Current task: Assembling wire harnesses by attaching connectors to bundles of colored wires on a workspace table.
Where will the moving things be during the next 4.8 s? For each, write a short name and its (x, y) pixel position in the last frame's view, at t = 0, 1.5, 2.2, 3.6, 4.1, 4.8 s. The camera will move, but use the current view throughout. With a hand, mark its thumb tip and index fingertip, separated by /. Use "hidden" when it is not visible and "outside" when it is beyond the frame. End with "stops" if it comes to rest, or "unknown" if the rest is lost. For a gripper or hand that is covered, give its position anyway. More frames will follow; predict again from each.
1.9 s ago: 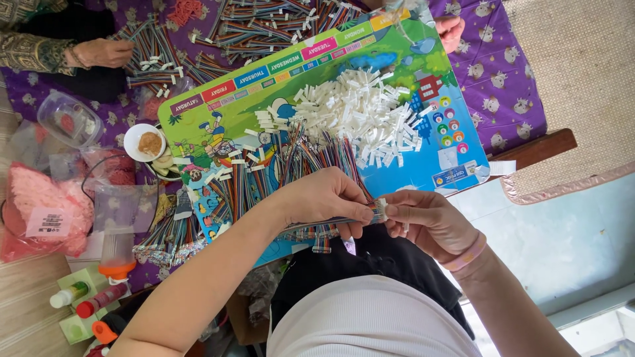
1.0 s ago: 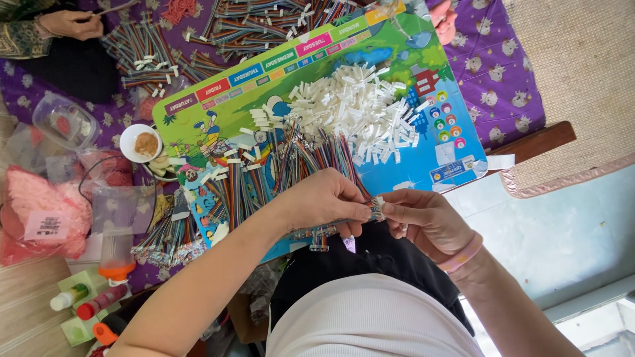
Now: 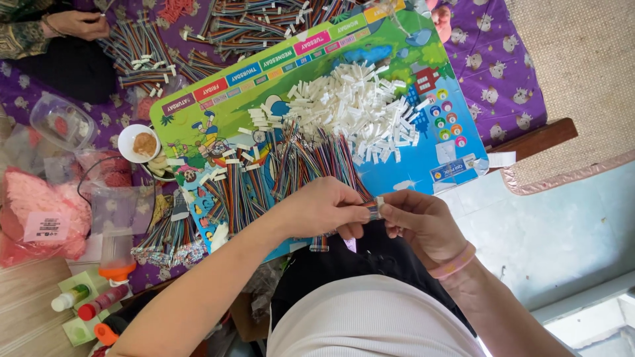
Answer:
multicolored ribbon wire bundle: (339, 220) (344, 206) hidden hidden hidden hidden
multicolored ribbon wire bundle: hidden hidden hidden (337, 169) (339, 216) (333, 227)
small white plastic connector: (379, 206) (363, 197) hidden hidden hidden hidden
left hand: (365, 213)/(369, 225) (354, 205)/(348, 218) (317, 201)/(319, 203) (339, 156)/(352, 159) (368, 178)/(369, 187) (365, 191)/(369, 192)
right hand: (376, 209)/(374, 204) (364, 204)/(361, 198) (338, 220)/(354, 220) (361, 218)/(361, 227) (373, 167)/(363, 175) (363, 170)/(359, 174)

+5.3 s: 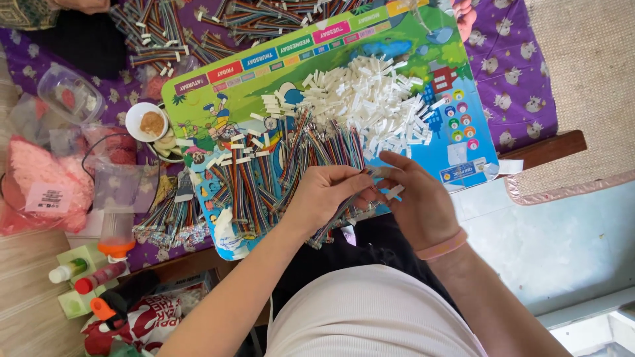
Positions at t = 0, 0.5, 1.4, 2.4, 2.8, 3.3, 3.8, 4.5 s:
multicolored ribbon wire bundle: (340, 211) (334, 228) (327, 225) (325, 220) (325, 221) (322, 224) (320, 231) (358, 206)
small white plastic connector: (394, 191) (374, 193) (385, 210) (382, 208) (381, 210) (377, 213) (375, 210) (371, 203)
left hand: (370, 181)/(374, 186) (375, 214)/(377, 217) (375, 221)/(375, 225) (371, 218)/(372, 224) (370, 217)/(372, 225) (364, 219)/(369, 227) (366, 222)/(368, 230) (357, 211)/(362, 225)
right hand: (392, 179)/(378, 159) (380, 200)/(376, 194) (395, 212)/(385, 208) (392, 209)/(382, 204) (391, 212)/(381, 208) (383, 215)/(377, 208) (376, 215)/(373, 209) (370, 210)/(371, 202)

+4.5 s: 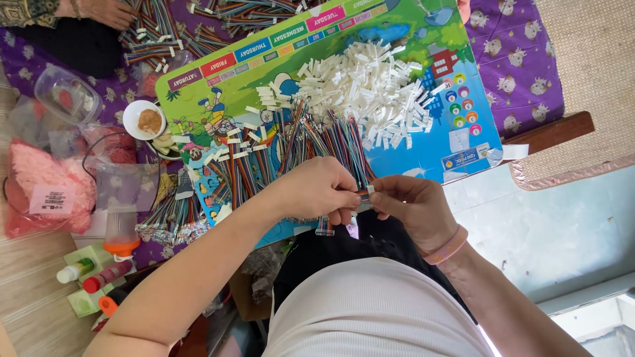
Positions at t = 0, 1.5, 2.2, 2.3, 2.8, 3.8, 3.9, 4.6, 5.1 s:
multicolored ribbon wire bundle: hidden hidden hidden hidden (337, 112) (320, 151) (316, 165) (328, 188) (324, 193)
handful of white connectors: hidden (406, 88) (422, 80) (418, 92) (386, 181) (386, 214) (395, 199) (379, 154) (376, 155)
left hand: (356, 200)/(361, 214) (270, 158)/(262, 149) (353, 205)/(356, 177) (356, 195)/(353, 184) (345, 168)/(349, 149) (299, 92)/(313, 89) (323, 109)/(334, 111) (352, 152)/(354, 152) (348, 156)/(351, 155)
right hand: (369, 199)/(371, 190) (379, 101)/(390, 85) (419, 56)/(413, 72) (422, 66)/(418, 81) (357, 158)/(356, 178) (349, 196)/(354, 211) (358, 173)/(355, 191) (343, 119)/(360, 148) (342, 122)/(356, 147)

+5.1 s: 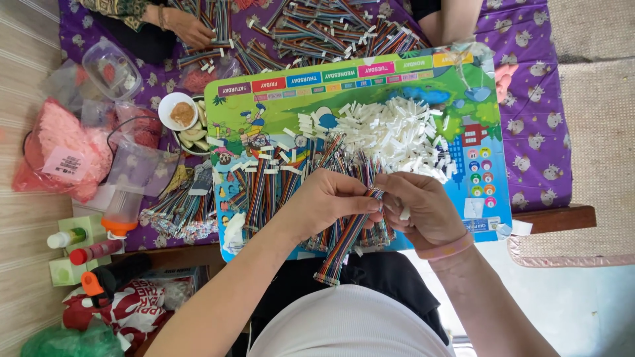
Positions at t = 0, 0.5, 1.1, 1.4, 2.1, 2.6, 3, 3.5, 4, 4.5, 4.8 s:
multicolored ribbon wire bundle: (348, 235) (348, 234) (357, 207) (352, 208) (345, 223) (343, 222) (341, 225) (344, 229) (329, 228) stops
small white plastic connector: hidden hidden hidden hidden (386, 197) (389, 195) (390, 201) (392, 212) (384, 214) (382, 220) (381, 219)
handful of white connectors: (404, 212) (406, 217) (401, 204) (399, 198) (404, 218) (401, 223) (401, 220) (403, 232) (410, 232) (409, 239) (406, 240)
left hand: (380, 208)/(381, 207) (377, 208)/(379, 207) (380, 183)/(384, 189) (373, 184)/(377, 189) (382, 210)/(391, 214) (383, 206)/(389, 209) (385, 210)/(391, 212) (388, 221)/(394, 224) (376, 227)/(377, 231) (371, 229)/(374, 235) (368, 230)/(371, 235)
right hand: (379, 174)/(387, 200) (386, 173)/(395, 211) (390, 160)/(382, 175) (401, 184)/(378, 171) (391, 202)/(381, 191) (387, 204)/(374, 190) (393, 195)/(375, 188) (391, 217)/(380, 203) (392, 220)/(380, 205) (391, 225)/(380, 211) (387, 225)/(379, 210)

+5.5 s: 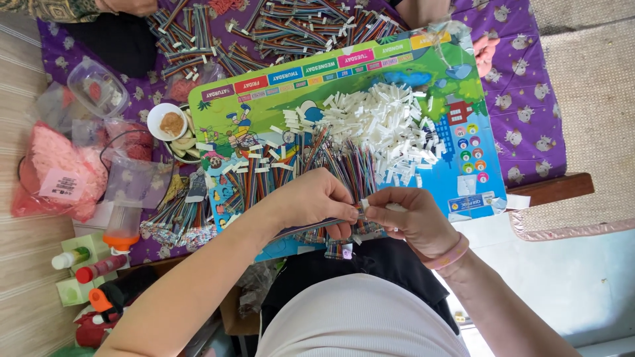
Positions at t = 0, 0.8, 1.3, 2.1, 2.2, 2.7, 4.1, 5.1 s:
multicolored ribbon wire bundle: (317, 224) (343, 192) (265, 195) hidden hidden hidden hidden hidden
multicolored ribbon wire bundle: hidden hidden hidden hidden (328, 189) (375, 182) (360, 149) (352, 195)
small white plastic connector: (364, 205) (362, 188) (284, 160) hidden hidden hidden hidden hidden
handful of white connectors: (395, 208) (386, 207) (418, 200) hidden hidden hidden hidden hidden
left hand: (353, 215)/(358, 225) (350, 192)/(349, 214) (283, 173)/(287, 178) (322, 192)/(310, 207) (341, 195)/(330, 209) (305, 174)/(302, 176) (376, 184)/(383, 184) (362, 149)/(371, 155)
right hand: (367, 214)/(366, 210) (362, 198)/(360, 193) (404, 175)/(390, 172) (360, 205)/(357, 226) (334, 216)/(343, 238) (392, 196)/(399, 214) (368, 195)/(375, 208) (376, 199)/(367, 207)

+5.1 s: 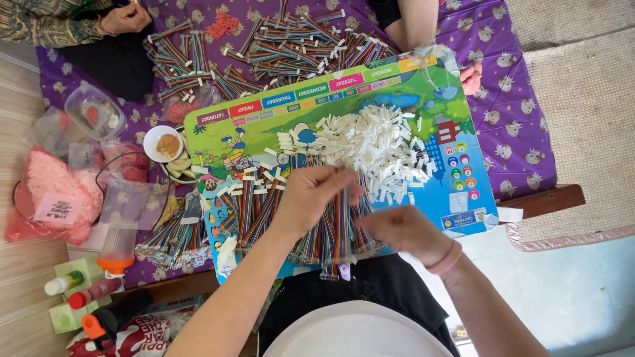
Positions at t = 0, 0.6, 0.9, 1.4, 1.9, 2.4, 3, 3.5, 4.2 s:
multicolored ribbon wire bundle: (343, 218) (345, 236) (344, 235) (347, 213) (351, 206) (341, 218) (337, 228) (340, 233) (336, 236)
left hand: (351, 173)/(360, 178) (366, 209)/(372, 210) (366, 208)/(373, 208) (373, 177)/(372, 193) (384, 175)/(381, 192) (367, 189)/(374, 196) (364, 200)/(370, 204) (367, 202)/(370, 202) (364, 207)/(367, 207)
right hand: (367, 220)/(360, 228) (372, 192)/(364, 190) (371, 191)/(366, 189) (380, 175)/(375, 177) (387, 165)/(383, 163) (378, 178)/(372, 177) (371, 188)/(366, 186) (372, 185)/(381, 202) (366, 184)/(363, 198)

